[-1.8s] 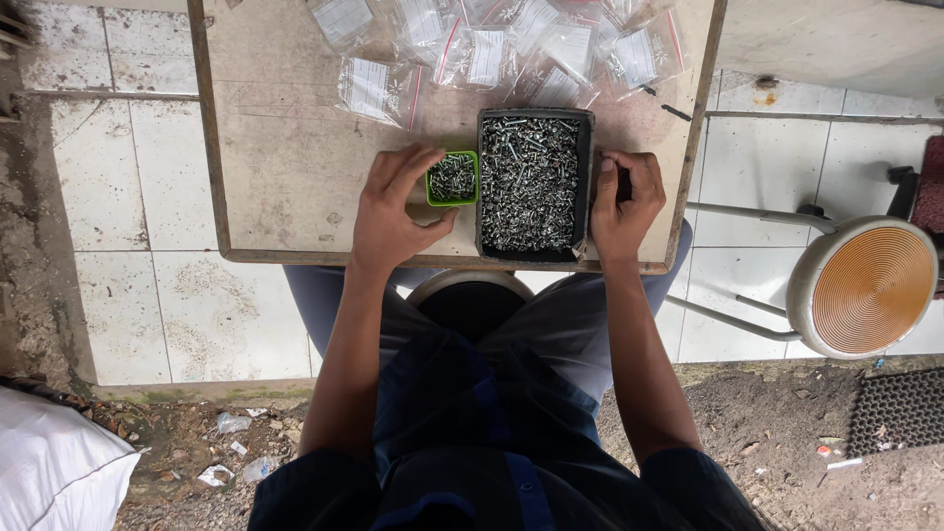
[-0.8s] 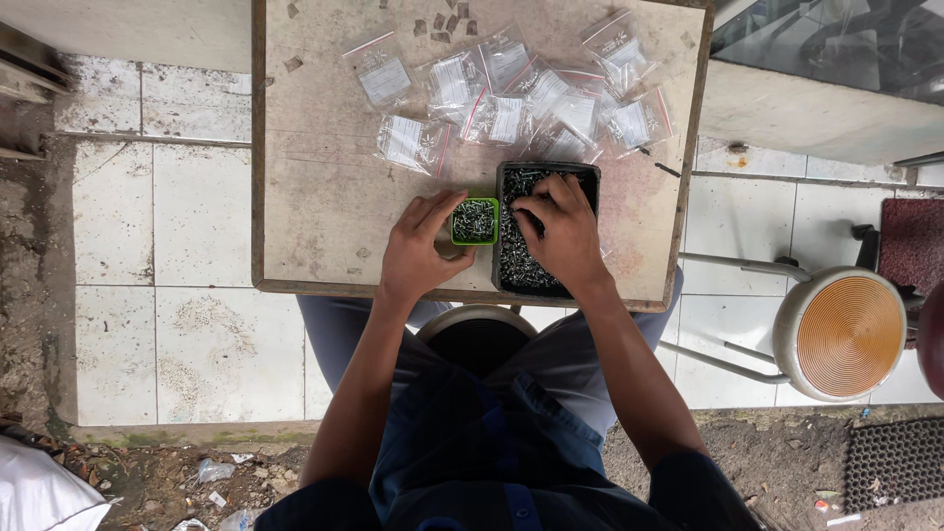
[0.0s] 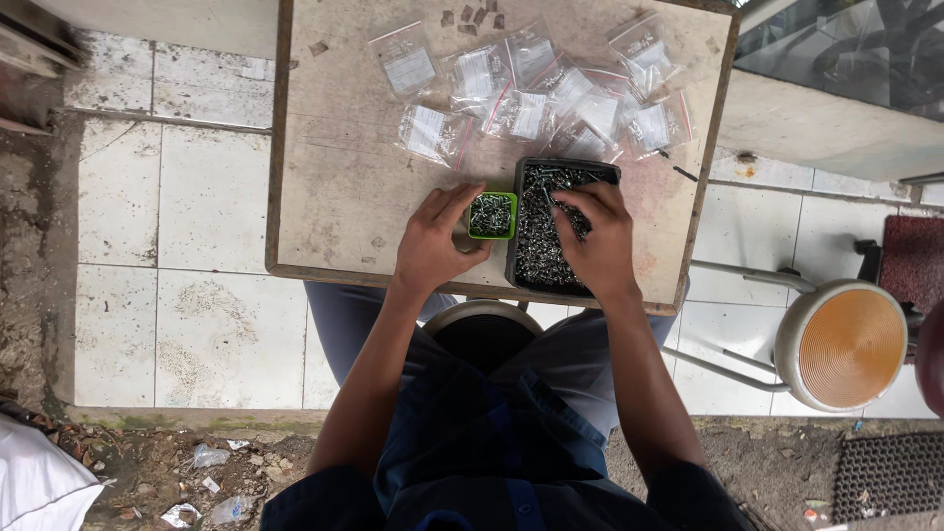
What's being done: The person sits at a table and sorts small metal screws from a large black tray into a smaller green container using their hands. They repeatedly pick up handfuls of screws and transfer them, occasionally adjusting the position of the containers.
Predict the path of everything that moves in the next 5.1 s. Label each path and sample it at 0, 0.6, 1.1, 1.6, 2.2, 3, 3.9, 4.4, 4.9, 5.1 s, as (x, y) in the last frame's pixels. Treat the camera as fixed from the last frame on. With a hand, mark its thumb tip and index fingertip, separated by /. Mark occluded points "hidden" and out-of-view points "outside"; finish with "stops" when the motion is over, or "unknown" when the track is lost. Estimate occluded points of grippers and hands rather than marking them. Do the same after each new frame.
left hand: (488, 235)/(486, 181) (488, 234)/(491, 199) (490, 234)/(491, 202) (490, 233)/(490, 204) (490, 232)/(491, 184) (490, 236)/(490, 196) stops
right hand: (559, 205)/(553, 191) (533, 209)/(528, 206) (529, 206)/(523, 200) (525, 207)/(524, 201) (561, 205)/(557, 200) (578, 220)/(575, 205) (564, 230)/(561, 231) (566, 226)/(560, 210) (555, 218)/(554, 210) (551, 210)/(552, 214)

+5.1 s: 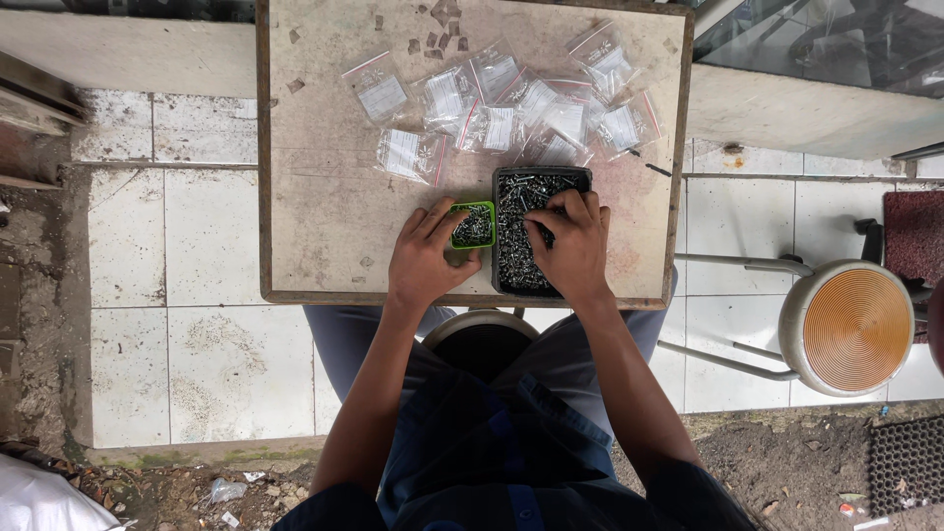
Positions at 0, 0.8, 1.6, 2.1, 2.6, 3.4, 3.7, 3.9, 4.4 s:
right hand: (529, 217)/(530, 221) (556, 209)/(556, 217) (556, 225)/(549, 219) (546, 230)/(543, 226) (568, 209)/(565, 201) (551, 224)/(551, 222) (574, 200)/(572, 184) (582, 215)/(578, 208) (554, 224)/(556, 215)

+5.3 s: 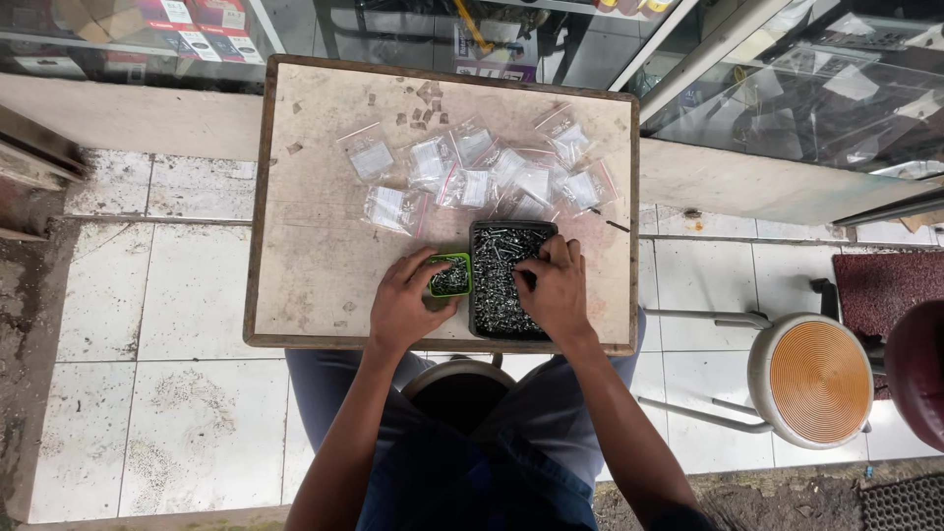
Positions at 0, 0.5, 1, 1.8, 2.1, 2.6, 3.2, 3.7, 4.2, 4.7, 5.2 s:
right hand: (516, 274)/(521, 273) (521, 271)/(526, 265) (512, 275)/(504, 267) (489, 300)/(487, 296) (494, 298)/(497, 300) (486, 288)/(484, 288) (487, 289)/(485, 287) (502, 272)/(498, 270) (534, 268)/(537, 268) (514, 276)/(506, 268) (530, 286)/(528, 276)

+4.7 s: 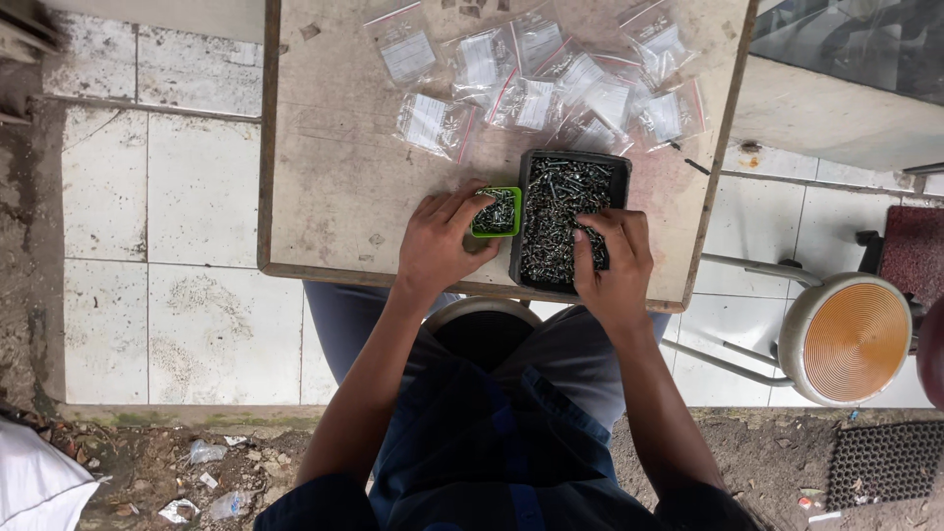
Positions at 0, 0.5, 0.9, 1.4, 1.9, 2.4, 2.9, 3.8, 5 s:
left hand: (498, 230)/(496, 197) (505, 238)/(497, 217) (501, 230)/(492, 214) (502, 232)/(492, 217) (500, 233)/(487, 219) (501, 236)/(492, 223) (501, 230)/(495, 219) (504, 231)/(495, 220) (499, 237)/(501, 208)
right hand: (586, 227)/(578, 217) (595, 235)/(596, 224) (595, 228)/(591, 225) (594, 228)/(586, 225) (591, 228)/(588, 221) (606, 228)/(594, 229) (609, 225)/(605, 217) (581, 219)/(581, 209) (616, 221)/(600, 223)

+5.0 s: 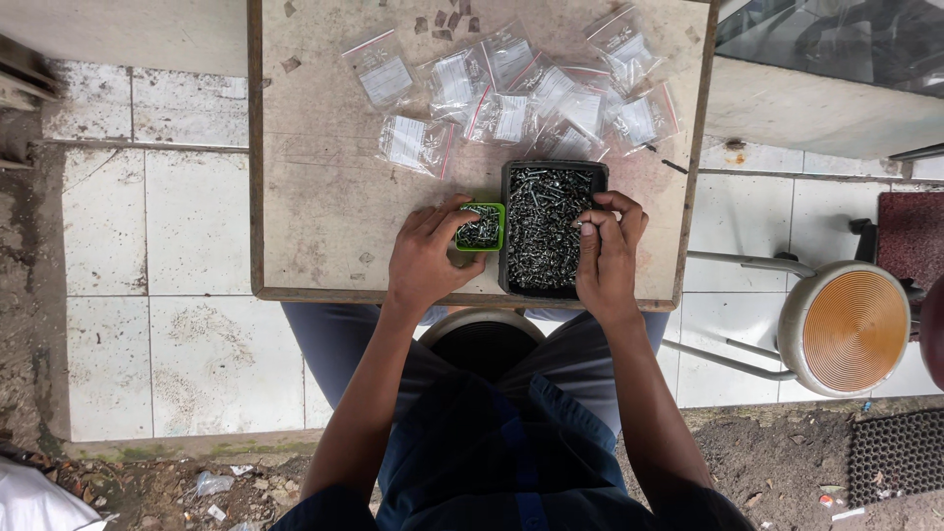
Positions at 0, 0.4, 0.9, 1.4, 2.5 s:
right hand: (592, 224)/(577, 227) (598, 225)/(587, 225) (523, 245)/(528, 240) (570, 237)/(568, 226) (547, 218)/(544, 205)

